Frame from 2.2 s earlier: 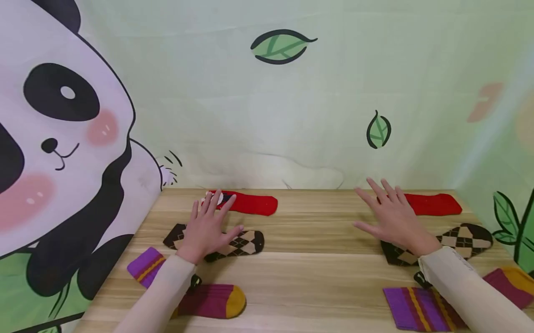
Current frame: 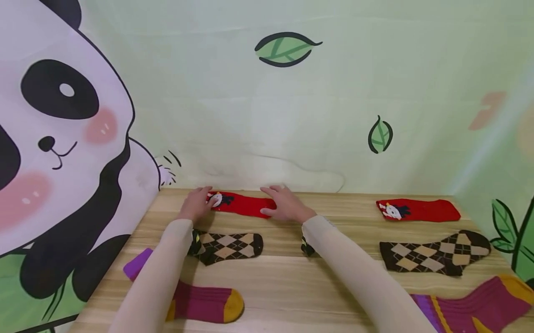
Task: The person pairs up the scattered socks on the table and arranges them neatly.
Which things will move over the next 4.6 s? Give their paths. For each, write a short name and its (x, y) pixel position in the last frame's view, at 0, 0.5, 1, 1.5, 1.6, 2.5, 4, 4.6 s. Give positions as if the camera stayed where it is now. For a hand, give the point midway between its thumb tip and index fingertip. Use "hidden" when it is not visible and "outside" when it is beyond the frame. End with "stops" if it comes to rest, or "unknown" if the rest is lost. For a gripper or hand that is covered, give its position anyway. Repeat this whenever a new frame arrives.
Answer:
right hand: (259, 197) (258, 200) (258, 202) (258, 203) (258, 203) (258, 204) (264, 196) (270, 193)

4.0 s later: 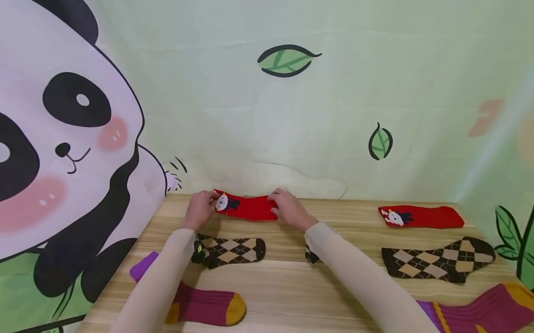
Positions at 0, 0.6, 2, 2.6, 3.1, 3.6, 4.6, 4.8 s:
red sock with cartoon figure: (249, 207) (252, 204) (263, 208) (268, 212) (272, 215) (277, 219) (288, 228) (291, 231)
left hand: (219, 196) (221, 195) (229, 201) (233, 205) (237, 208) (240, 212) (249, 219) (251, 222)
right hand: (266, 202) (273, 199) (286, 203) (291, 207) (296, 211) (300, 215) (315, 225) (318, 227)

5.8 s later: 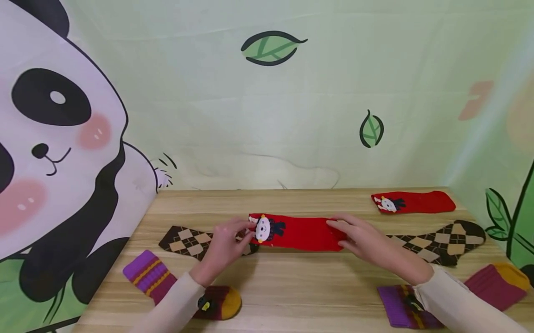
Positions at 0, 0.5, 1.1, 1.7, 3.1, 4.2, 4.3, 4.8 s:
red sock with cartoon figure: (298, 233) (304, 242) (310, 254) (314, 266) (318, 287) stops
left hand: (254, 225) (259, 233) (264, 244) (265, 256) (269, 277) (268, 280) stops
right hand: (325, 228) (331, 236) (337, 248) (342, 258) (344, 277) (346, 282) stops

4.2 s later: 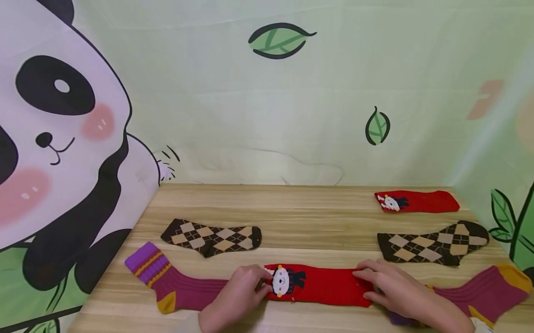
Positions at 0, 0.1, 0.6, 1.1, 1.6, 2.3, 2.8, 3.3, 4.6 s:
left hand: (269, 275) (269, 275) (269, 276) (270, 276) (277, 267) (301, 234) (318, 215) (332, 205) (365, 195)
right hand: (347, 279) (347, 279) (348, 278) (347, 278) (349, 269) (354, 242) (361, 218) (368, 204) (388, 182)

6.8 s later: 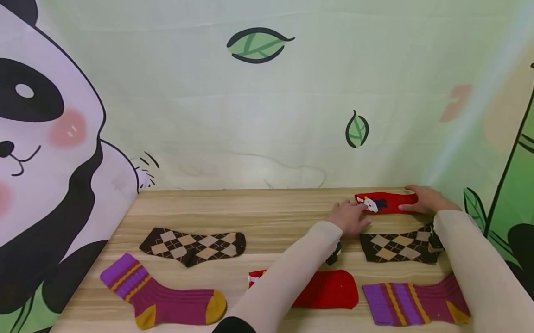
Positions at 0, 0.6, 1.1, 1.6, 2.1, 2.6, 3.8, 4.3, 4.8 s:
red sock with cartoon figure: (395, 203) (394, 203) (394, 203) (395, 204) (394, 204) (393, 200) (384, 193) (382, 193) (376, 194)
right hand: (390, 195) (389, 199) (390, 199) (391, 201) (395, 198) (400, 191) (396, 185) (394, 185) (388, 187)

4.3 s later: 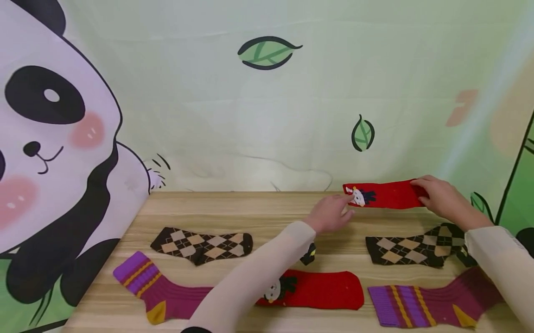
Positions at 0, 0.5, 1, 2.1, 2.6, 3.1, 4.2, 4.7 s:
red sock with cartoon figure: (387, 195) (381, 196) (375, 198) (349, 209) (337, 216) (327, 223) (316, 244) (313, 255)
left hand: (344, 201) (337, 202) (329, 206) (301, 218) (290, 224) (279, 232) (266, 251) (264, 258)
right hand: (400, 188) (394, 191) (388, 194) (367, 205) (356, 210) (347, 216) (339, 236) (337, 247)

